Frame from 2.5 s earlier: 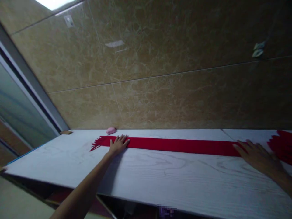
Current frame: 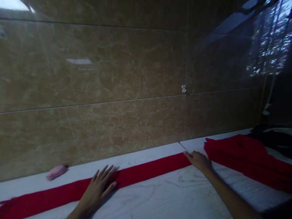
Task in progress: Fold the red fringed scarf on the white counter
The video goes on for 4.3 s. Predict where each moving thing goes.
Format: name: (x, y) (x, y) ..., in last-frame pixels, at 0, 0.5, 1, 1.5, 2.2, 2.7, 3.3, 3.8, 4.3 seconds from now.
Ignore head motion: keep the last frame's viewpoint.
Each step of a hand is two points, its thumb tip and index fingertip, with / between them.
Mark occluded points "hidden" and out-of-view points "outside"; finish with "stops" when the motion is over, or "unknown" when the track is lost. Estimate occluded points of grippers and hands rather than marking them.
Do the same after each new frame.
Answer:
red fringed scarf: (125, 177) (132, 175) (135, 174) (134, 177) (138, 174) (129, 175) (140, 178) (141, 178) (136, 177)
left hand: (114, 183)/(117, 169) (127, 185)/(128, 171) (129, 182)/(130, 170) (129, 184)/(132, 171) (134, 173)/(136, 173) (130, 213)/(121, 218) (161, 142)/(155, 139) (144, 172)/(137, 165) (140, 198)/(132, 192)
right hand: (185, 153)/(190, 158) (187, 148)/(189, 150) (189, 150)/(192, 150) (147, 178)/(142, 167) (157, 153)/(157, 157) (146, 145)/(147, 153) (171, 168)/(153, 172) (174, 163)/(158, 159) (163, 159)/(157, 160)

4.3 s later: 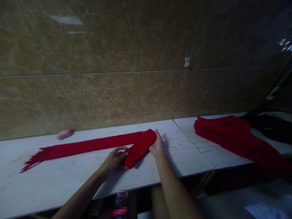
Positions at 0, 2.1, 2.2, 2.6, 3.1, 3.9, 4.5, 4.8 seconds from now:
left hand: (131, 153)/(126, 150) (145, 137)/(146, 131) (149, 139)/(148, 132) (152, 142)/(150, 134) (152, 143)/(149, 134) (149, 150)/(143, 140) (151, 144)/(145, 135) (155, 140)/(148, 133)

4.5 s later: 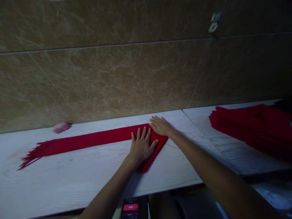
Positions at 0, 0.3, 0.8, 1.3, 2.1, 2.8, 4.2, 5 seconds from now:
red fringed scarf: (126, 133) (126, 133) (124, 133) (127, 137) (138, 147) (138, 147) (136, 133) (144, 149)
left hand: (158, 140)/(150, 129) (163, 137)/(154, 127) (60, 144)/(56, 154) unknown
right hand: (151, 125)/(150, 120) (152, 123)/(151, 118) (152, 126)/(150, 121) (153, 125)/(150, 120) (161, 138)/(155, 149) (162, 151)/(162, 151) (143, 109)/(141, 110) (167, 162)/(164, 162)

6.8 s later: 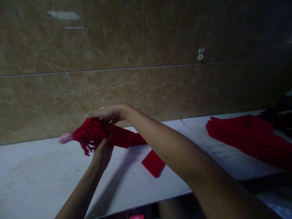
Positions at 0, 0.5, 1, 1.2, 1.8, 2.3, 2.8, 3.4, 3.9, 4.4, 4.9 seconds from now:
red fringed scarf: (133, 139) (132, 140) (131, 141) (131, 141) (144, 138) (143, 141) (134, 140) (133, 141) (136, 139) stops
right hand: (90, 112)/(95, 122) (154, 136)/(152, 135) (166, 123)/(159, 125) (165, 127)/(160, 128) (157, 137)/(158, 130) (161, 133)/(157, 132) (164, 135)/(157, 130) (168, 142)/(161, 130) (157, 127)/(155, 125) (161, 126)/(158, 126) (163, 125)/(160, 126)

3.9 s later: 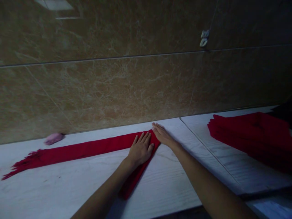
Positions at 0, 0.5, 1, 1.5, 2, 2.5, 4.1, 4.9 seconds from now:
red fringed scarf: (125, 141) (125, 141) (125, 141) (119, 142) (128, 144) (126, 143) (112, 145) (112, 145)
left hand: (153, 144)/(151, 135) (146, 129)/(145, 129) (138, 139)/(133, 143) (135, 152)/(126, 152) (149, 109)/(147, 105) (126, 163)/(121, 159) (151, 146)/(146, 136) (64, 154)/(72, 147)
right hand: (152, 127)/(150, 124) (157, 125)/(153, 126) (158, 124)/(156, 126) (171, 130)/(167, 132) (166, 133)/(146, 129) (173, 133)/(149, 126) (145, 129)/(144, 123) (147, 133)/(148, 128)

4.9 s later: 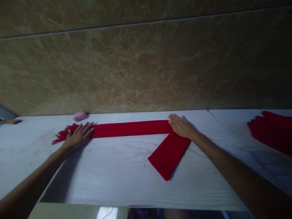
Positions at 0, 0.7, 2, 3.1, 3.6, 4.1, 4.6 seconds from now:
left hand: (90, 131)/(95, 126) (109, 129)/(112, 121) (184, 131)/(177, 117) (191, 137)/(181, 126) stops
right hand: (169, 122)/(169, 117) (187, 125)/(183, 120) (179, 126)/(176, 119) (182, 120)/(178, 115) (180, 123)/(177, 116) (180, 120)/(180, 113) (182, 128)/(181, 121)

